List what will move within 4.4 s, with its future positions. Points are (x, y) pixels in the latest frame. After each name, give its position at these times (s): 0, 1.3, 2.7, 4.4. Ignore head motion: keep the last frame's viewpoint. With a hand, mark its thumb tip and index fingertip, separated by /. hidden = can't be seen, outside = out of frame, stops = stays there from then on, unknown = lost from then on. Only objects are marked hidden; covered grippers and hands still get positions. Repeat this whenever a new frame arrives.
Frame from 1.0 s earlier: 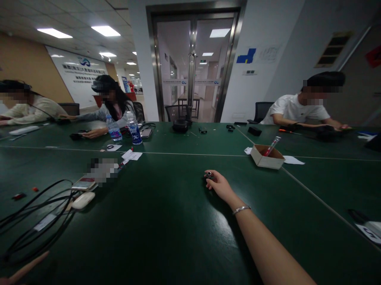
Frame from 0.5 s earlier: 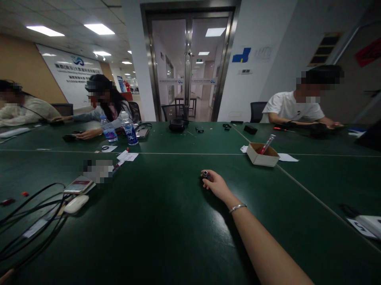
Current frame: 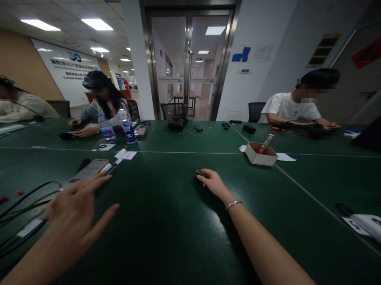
small black cylindrical part with silver metal end: (200, 173) (188, 174) (186, 173) hidden
right hand: (197, 176)/(196, 172) (190, 175)/(189, 169) (188, 173)/(189, 169) unknown

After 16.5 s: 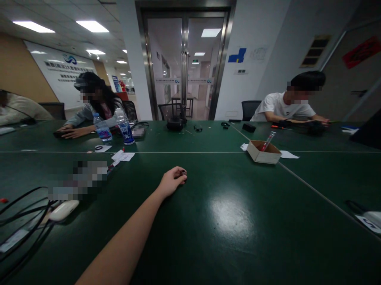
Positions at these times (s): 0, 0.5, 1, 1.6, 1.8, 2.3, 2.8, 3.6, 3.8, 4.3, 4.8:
small black cylindrical part with silver metal end: (183, 174) (186, 173) (187, 172) (188, 168) (190, 169) (189, 168) (187, 169) (186, 171) (186, 172) (188, 171) (189, 169)
left hand: (187, 177)/(186, 173) (190, 175)/(190, 171) (190, 172)/(189, 169) (188, 170)/(186, 166) (187, 171)/(186, 167) (184, 167)/(184, 167) (183, 166)/(182, 168) (182, 165)/(180, 173) (181, 165)/(179, 174) (184, 166)/(182, 169) (185, 167)/(182, 172)

